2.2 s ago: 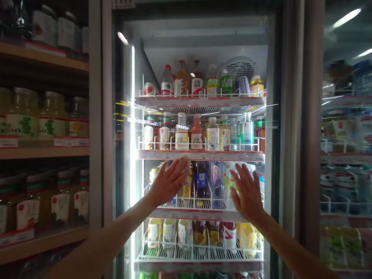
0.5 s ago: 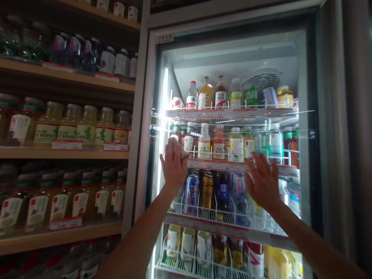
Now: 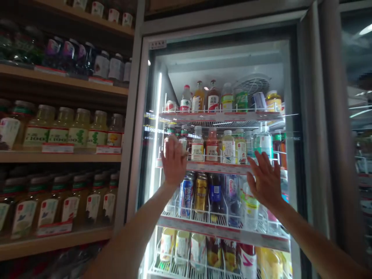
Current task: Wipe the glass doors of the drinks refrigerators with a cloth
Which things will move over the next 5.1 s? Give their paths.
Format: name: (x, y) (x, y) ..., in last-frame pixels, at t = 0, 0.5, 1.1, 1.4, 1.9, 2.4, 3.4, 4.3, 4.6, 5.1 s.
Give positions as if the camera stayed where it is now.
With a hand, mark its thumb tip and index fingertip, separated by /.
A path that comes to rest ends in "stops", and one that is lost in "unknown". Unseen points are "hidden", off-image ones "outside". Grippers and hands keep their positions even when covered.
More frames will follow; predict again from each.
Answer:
pale cleaning cloth: (174, 144) (212, 148) (157, 133) (174, 132) (206, 130) (216, 135) (298, 159) (222, 185) (217, 178) (169, 202)
left hand: (186, 157)/(181, 144) (205, 160)/(209, 148) (178, 140)/(170, 130) (185, 144)/(182, 132) (216, 141)/(211, 124) (186, 153)/(178, 135) (176, 164)/(168, 148) (177, 181)/(173, 166) (172, 187)/(169, 172) (151, 207)/(149, 192)
right hand: (247, 173)/(247, 156) (249, 165)/(250, 148) (250, 153)/(252, 139) (255, 152)/(255, 139) (264, 151)/(264, 134) (222, 146)/(224, 130) (264, 175)/(275, 160) (235, 199)/(234, 183) (224, 198)/(218, 183) (184, 209)/(167, 199)

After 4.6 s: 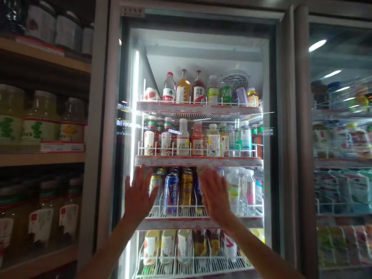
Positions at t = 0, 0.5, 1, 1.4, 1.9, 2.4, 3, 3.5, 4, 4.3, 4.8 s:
pale cleaning cloth: (205, 171) (152, 203) (129, 169) (172, 169) (204, 191) (269, 136) (242, 108) (157, 110) (112, 157) (138, 107) (250, 94)
left hand: (155, 186)/(151, 169) (130, 212)/(126, 195) (95, 221)/(87, 204) (122, 208)/(118, 192) (175, 184)/(174, 168) (170, 168)/(166, 153) (156, 150)/(150, 135) (133, 148)/(124, 132) (97, 144)/(84, 126) (114, 134)/(104, 116) (162, 119)/(153, 105)
right hand: (211, 191)/(207, 177) (171, 208)/(151, 201) (140, 205)/(118, 195) (178, 207)/(164, 195) (219, 193)/(208, 182) (250, 162)/(258, 147) (220, 134)/(223, 116) (169, 121)/(162, 106) (127, 161)/(113, 153) (153, 118)/(144, 103) (232, 116)/(238, 101)

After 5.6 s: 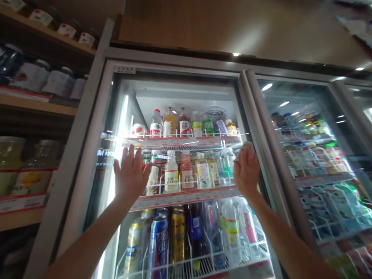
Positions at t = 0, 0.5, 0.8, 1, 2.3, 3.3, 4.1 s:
pale cleaning cloth: (247, 150) (186, 173) (178, 191) (231, 169) (160, 233) (213, 236) (222, 209)
left hand: (149, 163)/(139, 148) (148, 178)/(140, 161) (146, 188)/(138, 170) (142, 199)/(136, 179) (122, 250)/(118, 225) (159, 244)/(159, 224) outside/(172, 255)
right hand: (229, 167)/(235, 151) (201, 185)/(197, 169) (196, 199)/(189, 184) (213, 196)/(215, 180) (177, 241)/(161, 230) (223, 250)/(213, 236) (234, 248)/(221, 234)

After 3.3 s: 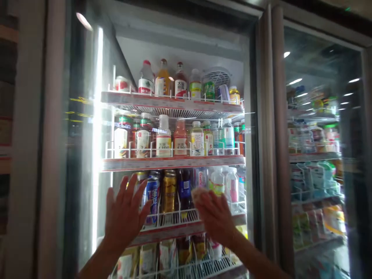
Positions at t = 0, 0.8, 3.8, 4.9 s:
pale cleaning cloth: (200, 195) (212, 175) hidden hidden
left hand: (147, 199)/(146, 182) (160, 225)/(159, 207) unknown
right hand: (208, 206)/(200, 195) (218, 206)/(208, 194) unknown

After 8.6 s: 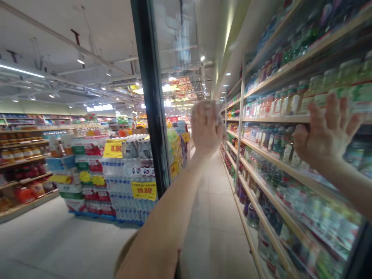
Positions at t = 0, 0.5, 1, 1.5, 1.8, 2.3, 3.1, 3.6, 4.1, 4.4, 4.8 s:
pale cleaning cloth: (206, 115) (211, 109) (204, 94) (241, 108) (243, 115) (226, 103) (327, 66) outside (279, 84) (327, 47) (241, 44)
glass refrigerator door: (259, 139) (256, 129) (245, 130) (249, 128) (253, 127) (260, 122) (240, 122) (235, 120) (231, 119) (241, 119) (238, 119)
left hand: (213, 123)/(205, 108) (216, 119)/(213, 99) (226, 108)/(219, 88) (227, 111)/(228, 89) (230, 121)/(231, 100) (220, 127)/(215, 102) (190, 130)/(179, 111) (189, 130)/(178, 112) (189, 130)/(178, 111) (189, 131)/(179, 113) (172, 142)/(165, 122)
right hand: (294, 129)/(309, 105) (294, 128)/(306, 105) (295, 128)/(309, 103) (301, 128)/(312, 104) (299, 128)/(314, 104) (226, 118)/(228, 90) (272, 96)/(278, 75) (301, 65)/(316, 43) (290, 97)/(292, 78) (286, 80)/(298, 56) (222, 85)/(223, 62)

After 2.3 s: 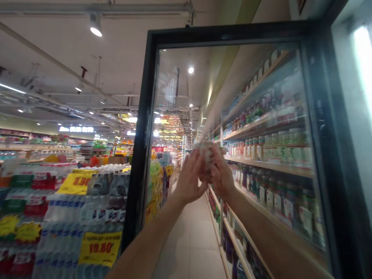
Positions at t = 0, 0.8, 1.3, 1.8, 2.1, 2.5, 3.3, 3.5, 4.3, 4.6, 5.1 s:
pale cleaning cloth: (207, 156) (266, 140) (281, 125) (243, 144) (264, 130) (216, 120) (234, 153) (243, 155) (308, 187) (251, 188) (247, 179)
glass refrigerator door: (231, 174) (217, 172) (214, 170) (211, 170) (219, 171) (215, 173) (216, 181) (219, 180) (214, 174) (214, 173) (220, 179)
left hand: (203, 174)/(199, 153) (177, 173)/(170, 156) (176, 173)/(168, 157) (176, 174)/(169, 157) (176, 174)/(169, 158) (159, 185)/(156, 167) (164, 190)/(161, 172) (169, 188)/(166, 170) stops
right hand: (207, 168)/(208, 148) (239, 153)/(241, 139) (253, 136)/(258, 125) (251, 155)/(250, 142) (246, 143)/(251, 130) (205, 141)/(205, 127) (216, 177)/(215, 160) (224, 175)/(223, 159) (272, 190)/(282, 174) (250, 201)/(246, 184) (226, 197)/(223, 180)

